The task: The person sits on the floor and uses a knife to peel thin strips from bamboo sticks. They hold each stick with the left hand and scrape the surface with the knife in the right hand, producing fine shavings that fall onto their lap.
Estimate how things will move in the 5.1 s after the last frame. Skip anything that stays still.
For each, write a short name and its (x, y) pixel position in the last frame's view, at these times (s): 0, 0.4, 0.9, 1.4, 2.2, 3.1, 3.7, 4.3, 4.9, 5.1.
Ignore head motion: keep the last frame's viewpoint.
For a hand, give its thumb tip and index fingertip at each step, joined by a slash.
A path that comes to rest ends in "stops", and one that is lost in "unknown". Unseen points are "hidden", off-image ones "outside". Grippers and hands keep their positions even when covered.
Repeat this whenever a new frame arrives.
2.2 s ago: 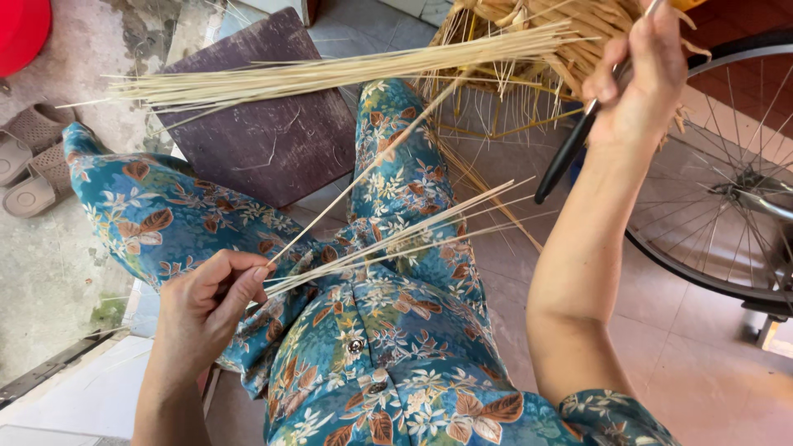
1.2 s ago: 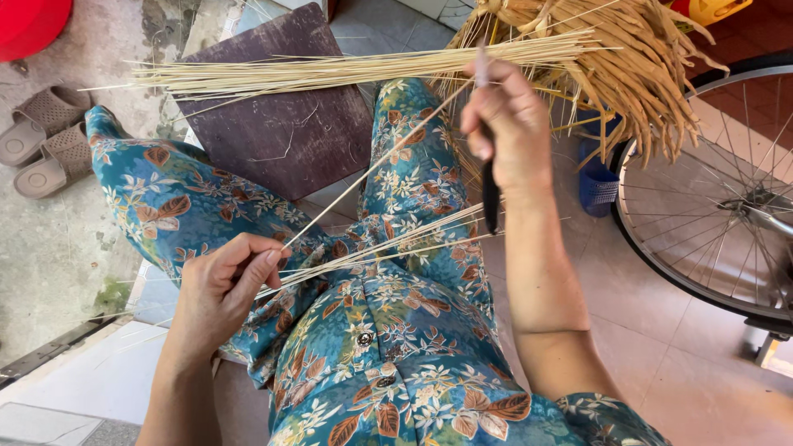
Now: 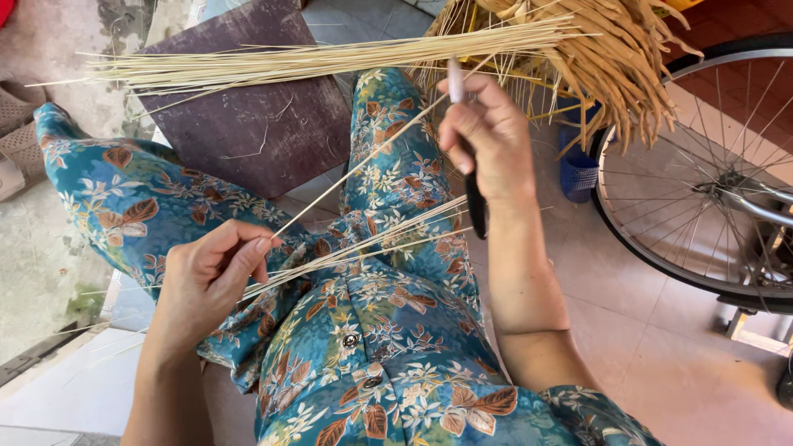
black-handled knife: (467, 149) (556, 130) (590, 173) (403, 193) (416, 227) (418, 227) (418, 222) (412, 190) (557, 151) (519, 165)
thin bamboo stick: (372, 156) (353, 163) (362, 194) (351, 210) hidden hidden hidden hidden hidden hidden
thin bamboo stick: hidden hidden hidden hidden hidden hidden (302, 133) (373, 142) (306, 188) (289, 128)
left hand: (263, 240)/(272, 240) (217, 255)/(223, 248) (196, 272)/(195, 263) (200, 239)/(186, 207) (303, 68)/(301, 58) (305, 68)/(299, 68) (303, 137)/(298, 133) (281, 224)/(281, 213) (212, 249)/(216, 242) (210, 239)/(219, 234)
right hand: (453, 106)/(445, 90) (609, 71)/(614, 46) (677, 125)/(669, 100) (378, 146)/(364, 128) (389, 191)/(372, 180) (390, 196)/(373, 173) (391, 189)/(378, 188) (393, 148)/(384, 123) (585, 92)/(585, 75) (527, 113)/(520, 78)

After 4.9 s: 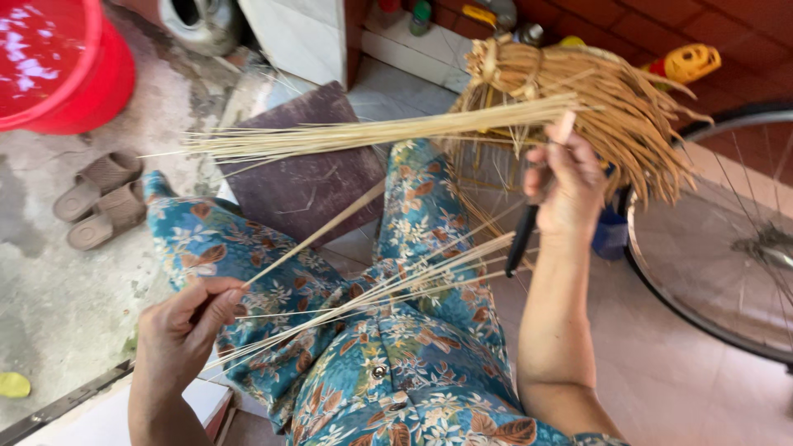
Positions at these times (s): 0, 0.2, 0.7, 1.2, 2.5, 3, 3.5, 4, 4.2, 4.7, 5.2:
black-handled knife: (539, 195) (504, 208) (437, 246) (517, 199) (526, 194) (411, 296) (417, 242) (406, 256) (390, 259) (476, 211) (389, 271)
thin bamboo stick: (316, 235) (301, 186) (342, 253) (319, 262) (251, 276) (137, 218) (341, 231) (344, 240) (339, 237) (285, 246) (338, 250)
left hand: (233, 291)/(237, 286) (232, 283)/(240, 278) (304, 282)/(306, 274) (260, 300)/(262, 293) (230, 298)/(231, 293) (214, 226)/(207, 220) (362, 262)/(368, 254) (335, 253)/(340, 245) (327, 256)/(330, 247) (268, 269)/(277, 260) (338, 259)/(348, 249)
right hand: (556, 143)/(554, 130) (504, 164)/(497, 135) (423, 210)/(414, 192) (523, 154)/(518, 153) (538, 143)/(536, 142) (379, 271)/(359, 248) (407, 209)/(396, 186) (390, 226)/(382, 198) (370, 232)/(361, 207) (483, 160)/(479, 139) (366, 245)/(354, 220)

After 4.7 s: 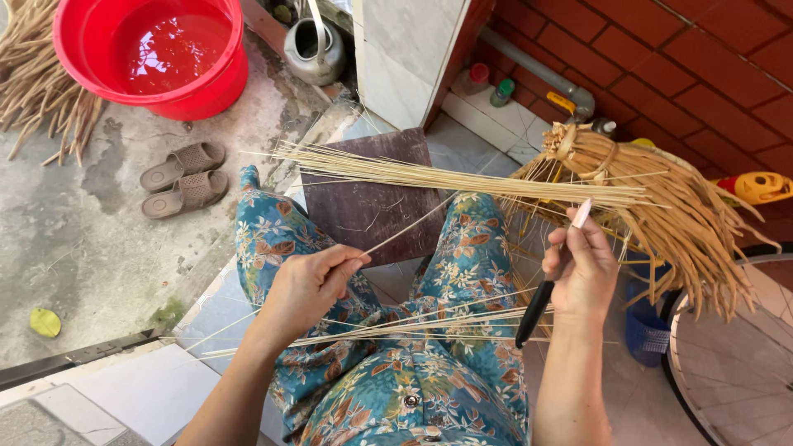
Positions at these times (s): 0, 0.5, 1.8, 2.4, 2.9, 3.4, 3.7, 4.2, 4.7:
black-handled knife: (553, 273) (459, 300) (459, 290) (493, 266) (583, 263) (460, 270) (519, 260) (554, 268) (486, 262)
thin bamboo stick: (378, 247) (419, 269) (450, 251) (478, 233) (432, 227) (463, 233) (489, 230) (447, 221) (471, 230)
left hand: (359, 262)/(366, 257) (421, 273)/(430, 267) (410, 261)/(418, 254) (393, 256)/(395, 255) (354, 249)/(359, 248) (401, 253)/(403, 250) (381, 256)/(383, 252) (367, 246)/(370, 241) (381, 255)/(384, 253)
right hand: (574, 226)/(575, 207) (445, 269)/(439, 244) (446, 263)/(440, 239) (488, 232)/(485, 223) (606, 221)/(612, 205) (449, 241)/(447, 229) (524, 228)/(519, 219) (564, 231)/(569, 209) (479, 229)/(474, 220)

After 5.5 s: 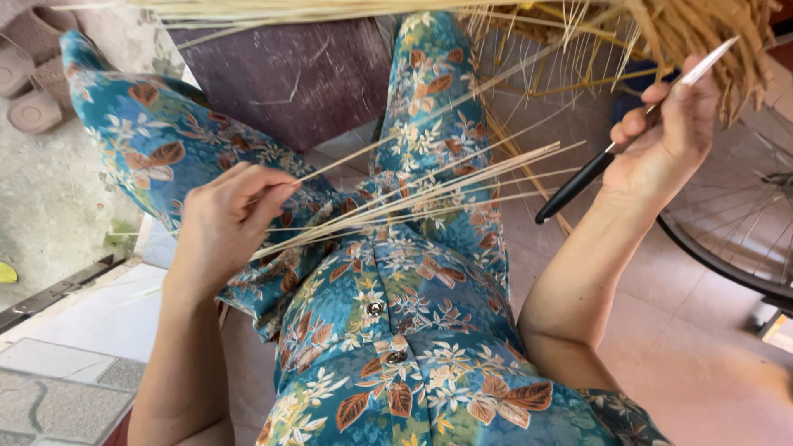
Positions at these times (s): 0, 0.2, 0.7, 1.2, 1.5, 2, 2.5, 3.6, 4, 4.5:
black-handled knife: (629, 136) (648, 124) (432, 175) (442, 189) (442, 188) (443, 187) (443, 186) (499, 126) (603, 127) (425, 166)
thin bamboo stick: (372, 146) (371, 171) (400, 182) stops
thin bamboo stick: hidden hidden hidden hidden hidden hidden (335, 44) (408, 113) (335, 133) (374, 128)
left hand: (287, 189)/(285, 183) (329, 209)/(326, 192) (341, 228)/(351, 204) (343, 21)/(345, 9) (354, 13)/(348, 9) (341, 11)/(333, 11) (318, 54)/(319, 48) (302, 177)/(297, 166) (262, 170)/(256, 161) (315, 171)/(312, 162)
right hand: (687, 87)/(696, 67) (710, 77)/(716, 63) (406, 131)/(389, 115) (412, 140)/(394, 130) (412, 137)/(393, 127) (413, 137)/(394, 128) (415, 143)/(401, 138) (504, 71)/(499, 52) (649, 64)/(655, 45) (403, 137)/(394, 100)

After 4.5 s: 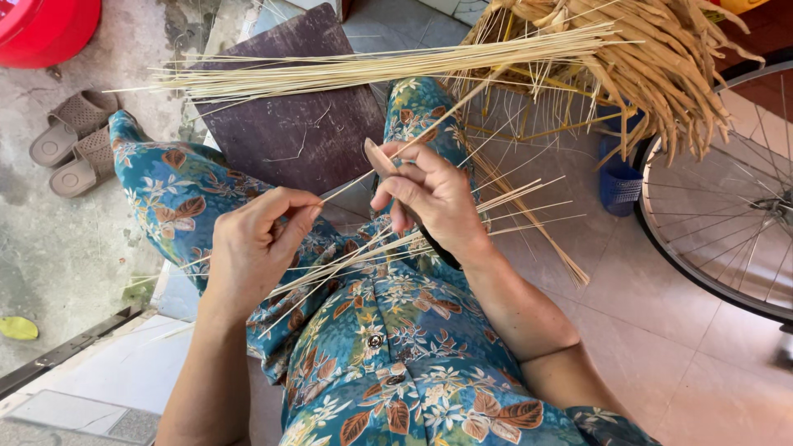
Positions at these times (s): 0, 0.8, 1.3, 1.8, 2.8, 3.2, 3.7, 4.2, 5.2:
black-handled knife: (413, 204) (531, 159) (391, 208) (471, 169) (438, 183) (506, 159) (412, 204) (412, 199) (436, 178)
thin bamboo stick: (365, 175) (375, 165) (330, 175) (354, 162) (359, 171) (361, 164) (353, 173) (364, 170) (359, 171)
left hand: (315, 213)/(312, 206) (233, 227)/(230, 219) (312, 186)/(311, 177) (267, 201)/(265, 196) (279, 211)/(279, 201) (228, 227)/(228, 215) (293, 207)/(293, 197) (314, 205)/(313, 198) (313, 205)/(314, 200)
right hand: (391, 180)/(382, 150) (547, 112)/(543, 97) (368, 186)/(360, 152) (473, 124)/(465, 109) (429, 146)/(420, 134) (521, 111)/(515, 96) (393, 175)/(387, 146) (392, 163)/(387, 141) (418, 140)/(407, 128)

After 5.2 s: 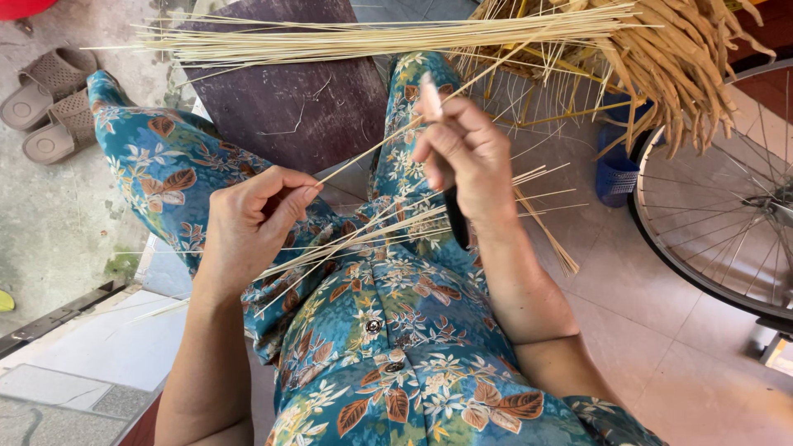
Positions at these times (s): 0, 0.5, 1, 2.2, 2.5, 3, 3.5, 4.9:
black-handled knife: (445, 164) (463, 156) (478, 151) (415, 188) (452, 160) (445, 171) (405, 191) (398, 198)
left hand: (315, 187)/(317, 182) (313, 190)/(312, 184) (313, 196)/(312, 189) (325, 185)/(325, 181) (325, 185)/(324, 179) (331, 184)/(330, 177) (329, 186)/(329, 177) (327, 177)/(323, 171)
right hand: (429, 122)/(417, 109) (450, 118)/(444, 103) (468, 114)/(459, 94) (398, 160)/(395, 133) (436, 128)/(434, 100) (428, 137)/(425, 111) (388, 166)/(385, 139) (375, 172)/(367, 140)

